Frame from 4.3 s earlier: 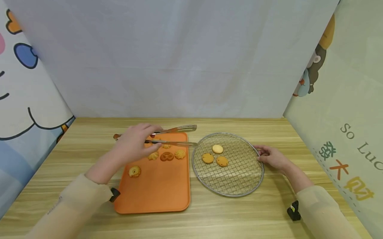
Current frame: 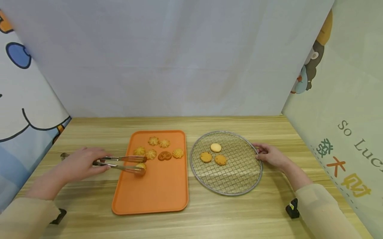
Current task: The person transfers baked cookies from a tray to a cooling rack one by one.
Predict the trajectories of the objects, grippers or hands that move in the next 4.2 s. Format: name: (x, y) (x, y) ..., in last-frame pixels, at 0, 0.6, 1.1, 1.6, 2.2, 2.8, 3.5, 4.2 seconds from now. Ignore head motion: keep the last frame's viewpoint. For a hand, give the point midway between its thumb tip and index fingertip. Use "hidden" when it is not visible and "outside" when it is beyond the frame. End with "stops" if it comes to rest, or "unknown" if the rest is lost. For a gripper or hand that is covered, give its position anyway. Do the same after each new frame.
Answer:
metal tongs: (107, 162) (111, 145) (117, 131) (132, 128) (157, 135) (175, 143) (184, 157) (184, 158)
ring-shaped butter cookie: (141, 168) (148, 150) (156, 133) (171, 128) (191, 137) (204, 146) (209, 165) (209, 169)
left hand: (115, 160) (120, 146) (124, 132) (138, 129) (160, 135) (176, 142) (184, 156) (184, 157)

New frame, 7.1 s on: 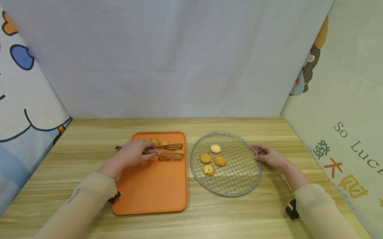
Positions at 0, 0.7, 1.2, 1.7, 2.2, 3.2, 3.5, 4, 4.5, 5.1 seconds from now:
metal tongs: (152, 150) (151, 150) (152, 146) (157, 138) (172, 132) (206, 136) (209, 140) (210, 145) stops
golden swirl cookie: (178, 153) (178, 153) (179, 148) (185, 140) (200, 133) (230, 137) (234, 141) (233, 149) (233, 150) (232, 152)
left hand: (156, 149) (155, 149) (156, 146) (162, 138) (175, 132) (205, 136) (208, 138) (210, 143) stops

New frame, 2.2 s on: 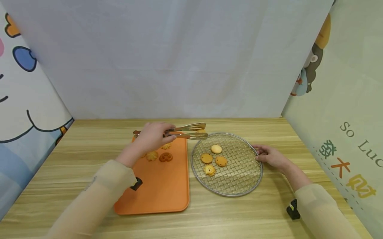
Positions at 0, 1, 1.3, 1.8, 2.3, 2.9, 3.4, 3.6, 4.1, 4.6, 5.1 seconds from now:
metal tongs: (172, 132) (206, 137) (210, 140) (211, 145) (211, 147) (211, 144) (209, 141) (206, 139) (194, 137) (174, 134) (154, 143)
golden swirl cookie: (200, 133) (231, 137) (235, 141) (234, 149) (234, 151) stops
left hand: (176, 132) (206, 136) (209, 139) (210, 143) (211, 145) (211, 142) (208, 140) (205, 139) (195, 135) (179, 133) (159, 141)

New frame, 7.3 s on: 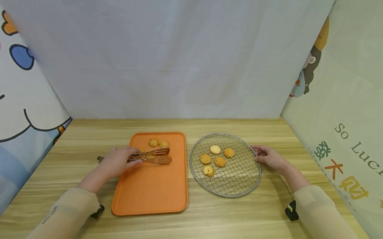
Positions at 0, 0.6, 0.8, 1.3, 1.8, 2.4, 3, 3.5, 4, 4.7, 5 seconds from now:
metal tongs: (138, 157) (139, 157) (139, 157) (139, 158) (140, 157) (142, 149) (152, 142) (168, 140) (184, 145) (195, 161) (195, 162)
brown pretzel-shaped cookie: (165, 159) (166, 158) (167, 158) (167, 159) (168, 159) (173, 151) (184, 143) (200, 142) (214, 151) (221, 171) (220, 172)
left hand: (142, 155) (143, 156) (144, 156) (145, 158) (145, 157) (148, 151) (157, 144) (171, 143) (185, 147) (194, 162) (195, 163)

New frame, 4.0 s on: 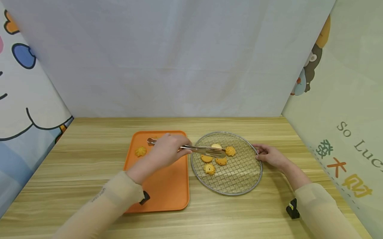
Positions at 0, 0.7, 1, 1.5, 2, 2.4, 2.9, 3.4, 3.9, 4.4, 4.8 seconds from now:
metal tongs: (189, 147) (199, 163) (200, 164) (199, 164) (198, 161) (197, 158) (193, 155) (183, 149) (171, 144) (153, 142) (138, 143)
brown pretzel-shaped cookie: (219, 153) (225, 172) (224, 173) stops
left hand: (190, 149) (199, 164) (200, 164) (199, 164) (200, 161) (199, 158) (195, 154) (187, 149) (177, 144) (160, 141) (145, 142)

